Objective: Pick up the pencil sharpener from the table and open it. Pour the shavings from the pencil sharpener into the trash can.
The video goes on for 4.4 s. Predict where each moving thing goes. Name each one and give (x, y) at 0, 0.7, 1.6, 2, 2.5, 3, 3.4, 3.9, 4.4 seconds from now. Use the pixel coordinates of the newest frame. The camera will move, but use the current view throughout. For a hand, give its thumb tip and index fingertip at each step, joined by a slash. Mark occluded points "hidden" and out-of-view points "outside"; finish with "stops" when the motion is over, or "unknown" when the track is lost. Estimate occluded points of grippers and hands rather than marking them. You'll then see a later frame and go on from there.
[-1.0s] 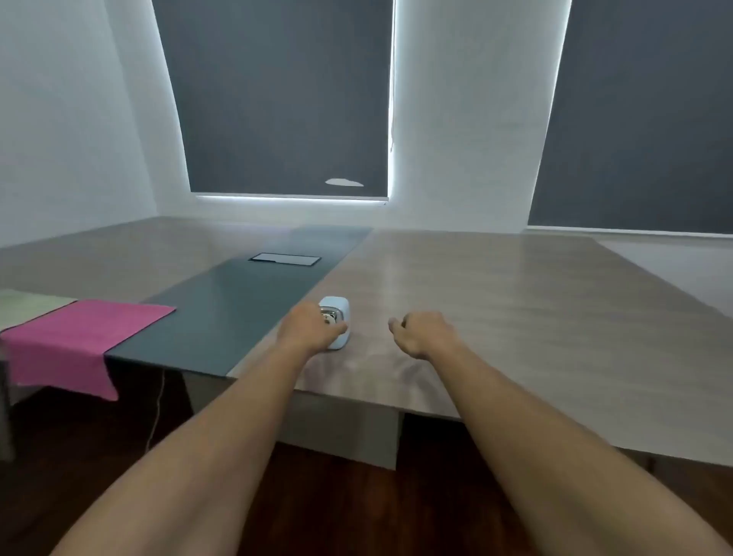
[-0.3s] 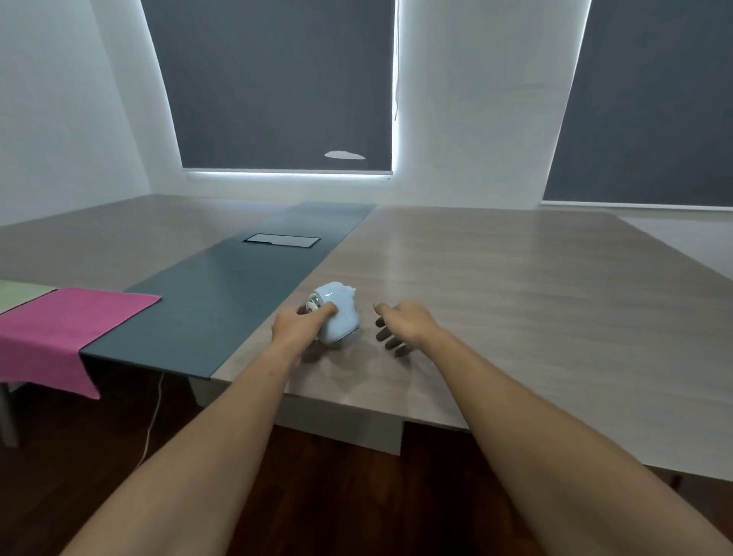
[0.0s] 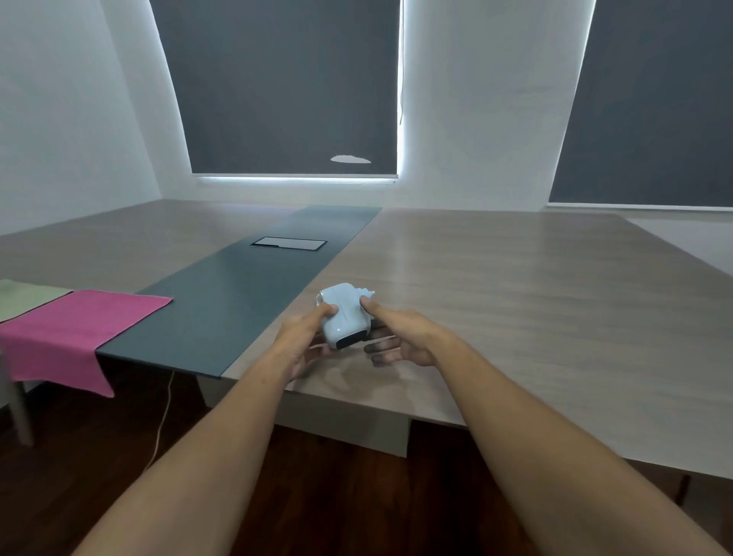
light blue pencil sharpener: (345, 315) (340, 314) (337, 329) stops
translucent blue shavings drawer: hidden (379, 322) (417, 328) (504, 325) outside outside outside outside outside
left hand: (337, 311)/(337, 314) (336, 316)/(336, 308) (356, 339)/(317, 318) (425, 286)/(390, 273) outside outside outside outside outside
right hand: (357, 302)/(362, 333) (386, 308)/(381, 318) (426, 327)/(427, 320) (524, 322)/(521, 315) outside outside outside outside outside

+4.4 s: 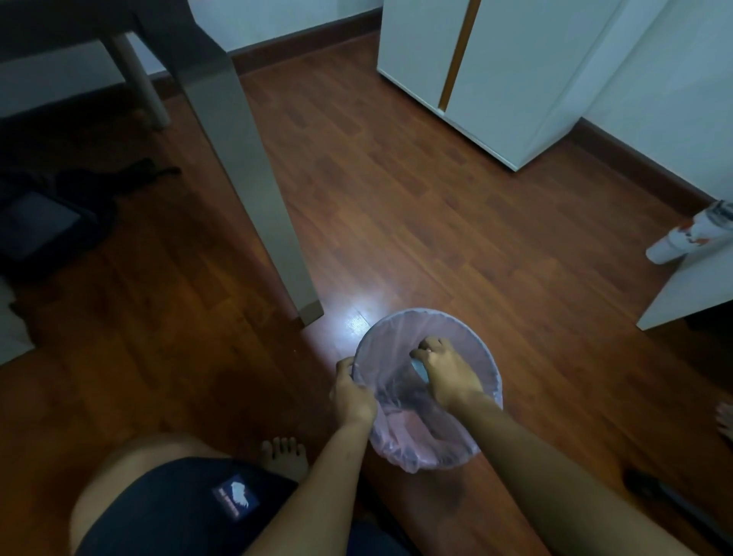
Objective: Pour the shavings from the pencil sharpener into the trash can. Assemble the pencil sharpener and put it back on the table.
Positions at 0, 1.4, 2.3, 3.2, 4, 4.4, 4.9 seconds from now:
translucent blue shavings drawer: (421, 368) (400, 323) hidden hidden hidden hidden hidden
left hand: (355, 369)/(358, 362) (337, 318)/(336, 330) unknown
right hand: (432, 378)/(413, 350) (413, 324)/(412, 299) unknown

